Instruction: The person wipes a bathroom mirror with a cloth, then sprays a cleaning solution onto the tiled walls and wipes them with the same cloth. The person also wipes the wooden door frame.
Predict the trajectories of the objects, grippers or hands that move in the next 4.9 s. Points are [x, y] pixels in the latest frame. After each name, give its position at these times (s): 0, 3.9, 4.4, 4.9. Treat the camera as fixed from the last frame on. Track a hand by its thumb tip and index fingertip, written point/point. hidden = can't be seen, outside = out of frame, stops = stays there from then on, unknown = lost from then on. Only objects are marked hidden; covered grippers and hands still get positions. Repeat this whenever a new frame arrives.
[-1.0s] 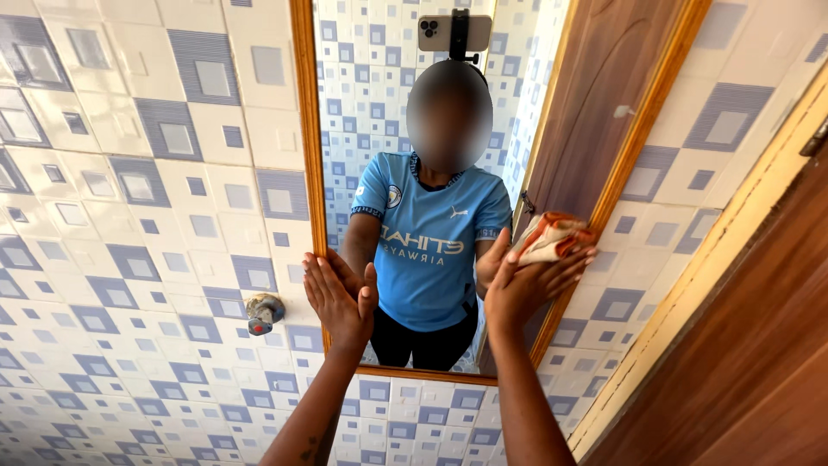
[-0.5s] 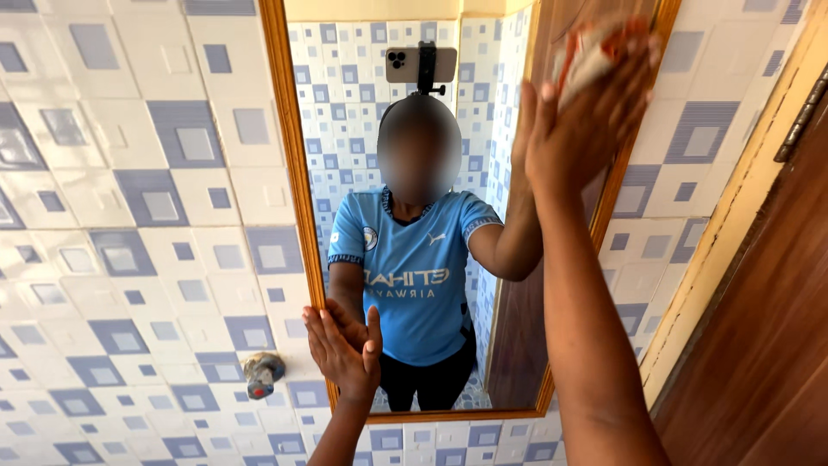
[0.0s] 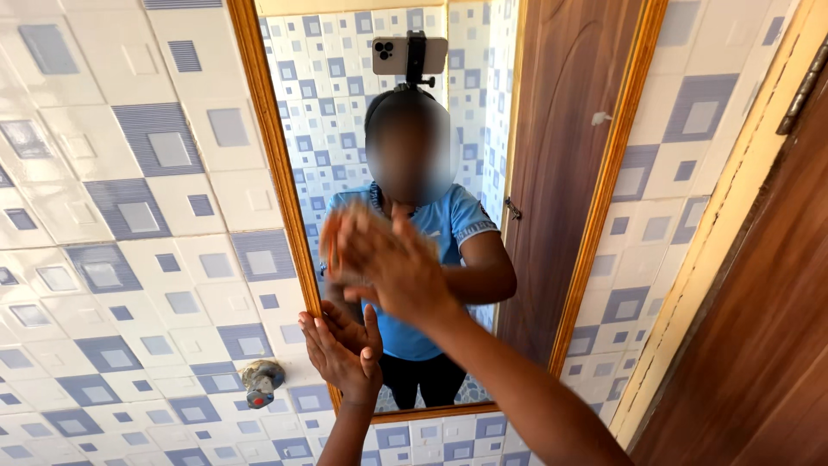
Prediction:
right hand: [346, 292]/[343, 233] outside outside outside

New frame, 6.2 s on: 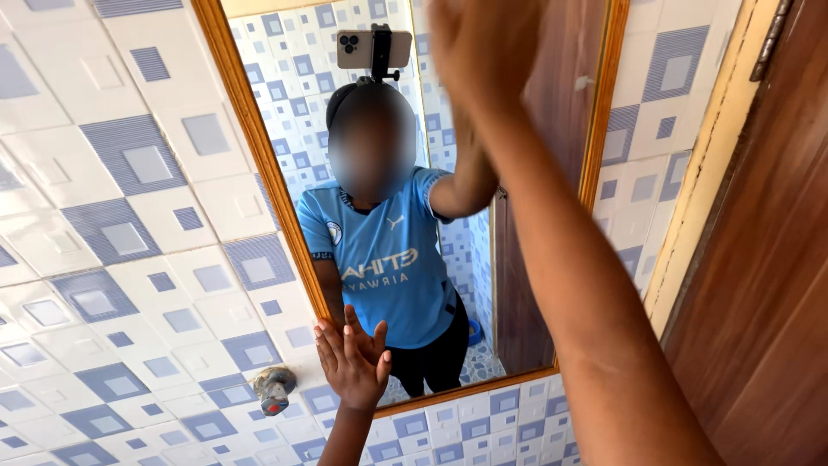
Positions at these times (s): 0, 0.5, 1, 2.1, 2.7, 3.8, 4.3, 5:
orange and white cloth: hidden [542, 139] hidden [386, 361] [428, 390] [416, 239] [457, 398] [559, 295]
left hand: [385, 351]/[345, 325] [388, 350]/[346, 328] [386, 349]/[346, 326] [395, 373]/[340, 352] [443, 375]/[365, 365] [423, 388]/[363, 367] [418, 385]/[360, 367] [421, 381]/[363, 365]
right hand: [435, 0]/outside [537, 158]/[583, 117] outside [384, 396]/[364, 379] [431, 423]/[419, 407] [415, 279]/[408, 238] [451, 412]/[446, 403] [578, 281]/[591, 274]

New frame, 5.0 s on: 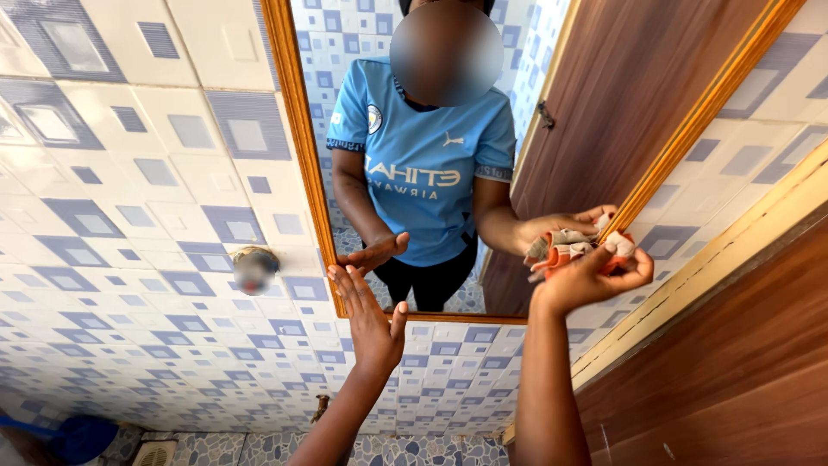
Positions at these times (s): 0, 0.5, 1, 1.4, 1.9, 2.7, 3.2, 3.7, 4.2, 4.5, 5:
orange and white cloth: [582, 256] [435, 73] [560, 233] [387, 231] [459, 44] [479, 300] [425, 300] [497, 318] [450, 311] [401, 312] [370, 317]
left hand: [404, 301]/[347, 267] [397, 301]/[342, 267] [366, 295]/[332, 269] [354, 300]/[332, 272] [356, 297]/[326, 273] [346, 301]/[329, 272] [375, 341]/[332, 327] [414, 347]/[396, 328] [385, 346]/[395, 364] [371, 342]/[384, 348] [340, 336]/[326, 310]
right hand: [611, 248]/[629, 244] [418, 90]/[435, 46] [541, 242]/[590, 231] [372, 257]/[370, 226] [431, 99]/[454, 44] [449, 303]/[496, 302] [402, 324]/[420, 298] [470, 329]/[493, 309] [432, 327]/[434, 312] [385, 341]/[389, 317] [363, 340]/[353, 318]

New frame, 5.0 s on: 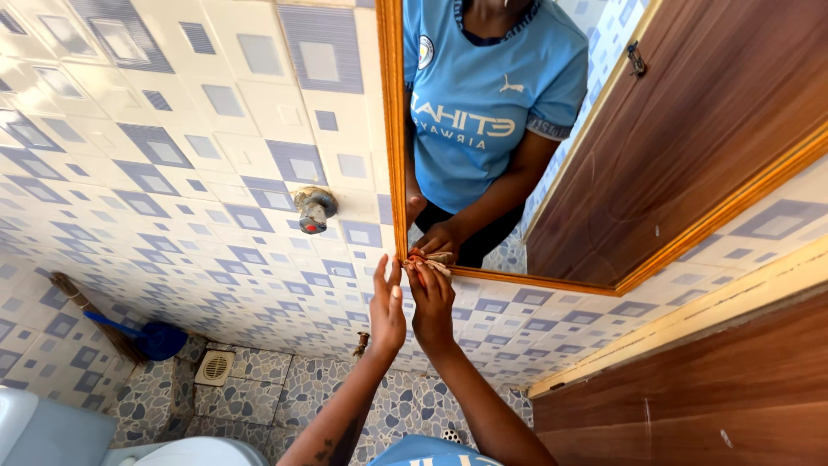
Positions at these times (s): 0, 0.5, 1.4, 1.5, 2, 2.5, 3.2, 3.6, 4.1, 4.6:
orange and white cloth: [426, 265] [437, 283] [503, 293] [532, 269] [415, 302] [441, 338] [494, 310] [657, 249] [579, 287] [570, 294]
left hand: [397, 281]/[383, 253] [420, 301]/[390, 258] [422, 294]/[398, 257] [422, 292]/[397, 256] [396, 294]/[385, 256] [422, 315]/[395, 284] [487, 325]/[501, 310] [451, 292]/[482, 292] [437, 275]/[484, 274] [431, 273]/[485, 273]
right hand: [417, 287]/[409, 265] [443, 290]/[430, 271] [507, 297]/[513, 278] [530, 282]/[542, 270] [417, 299]/[407, 285] [443, 329]/[436, 326] [495, 323]/[518, 298] [647, 268]/[692, 249] [564, 288]/[589, 275] [554, 300]/[578, 276]

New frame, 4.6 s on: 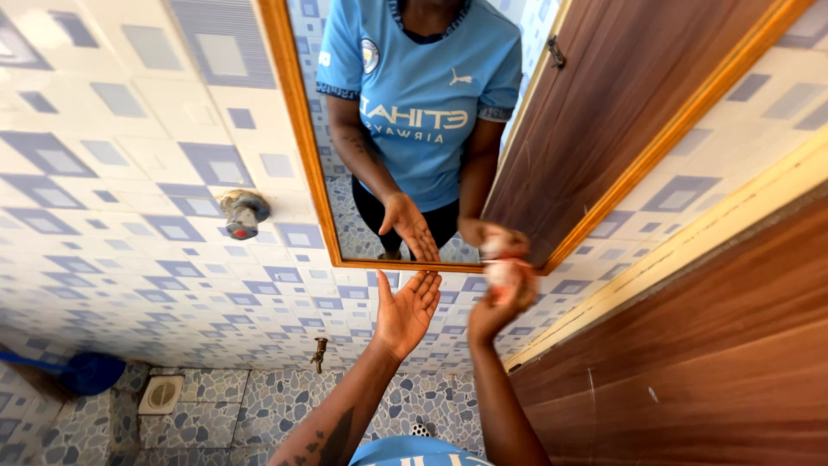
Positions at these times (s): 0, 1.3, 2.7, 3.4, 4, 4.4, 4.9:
orange and white cloth: [510, 278] [376, 263] [561, 255] [524, 239] [468, 264] [512, 130] [406, 257]
left hand: [375, 270]/[430, 266] [298, 279]/[363, 261] [283, 288]/[355, 268] [293, 273]/[360, 257] [299, 272]/[363, 257] stops
right hand: [496, 286]/[515, 260] [369, 272]/[368, 263] [538, 247]/[585, 241] [517, 242]/[547, 223] [457, 264]/[461, 248] [487, 134]/[511, 117] [403, 270]/[386, 259]

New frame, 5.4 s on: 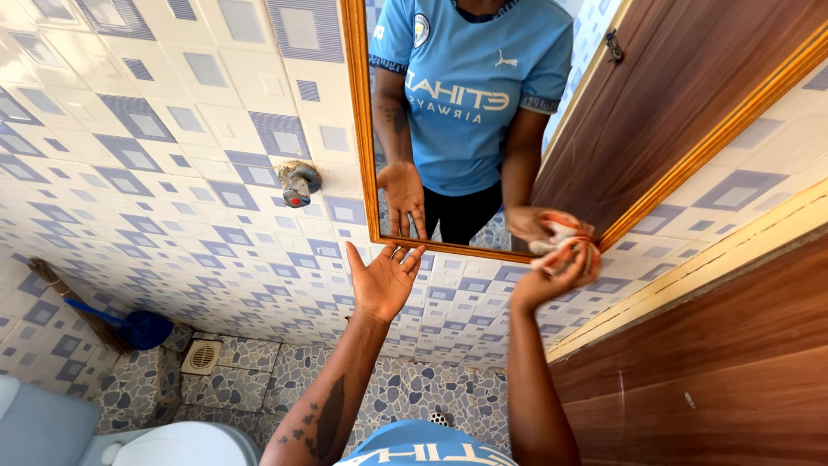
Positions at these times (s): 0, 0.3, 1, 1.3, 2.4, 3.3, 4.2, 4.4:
orange and white cloth: [569, 255] [452, 249] [462, 215] [404, 234] [516, 262] [384, 260] [353, 268] [366, 305]
left hand: [345, 242]/[404, 234] [341, 242]/[404, 232] [339, 242]/[403, 231] [335, 250]/[395, 235] [335, 244]/[399, 240] [326, 245]/[391, 243] [328, 258]/[376, 247] [323, 278]/[366, 272]
right hand: [558, 245]/[582, 239] [437, 247]/[445, 235] [447, 222]/[453, 200] [383, 248]/[381, 229] [511, 266]/[534, 248] [392, 262]/[383, 242] [362, 267]/[352, 256] [364, 294]/[358, 280]

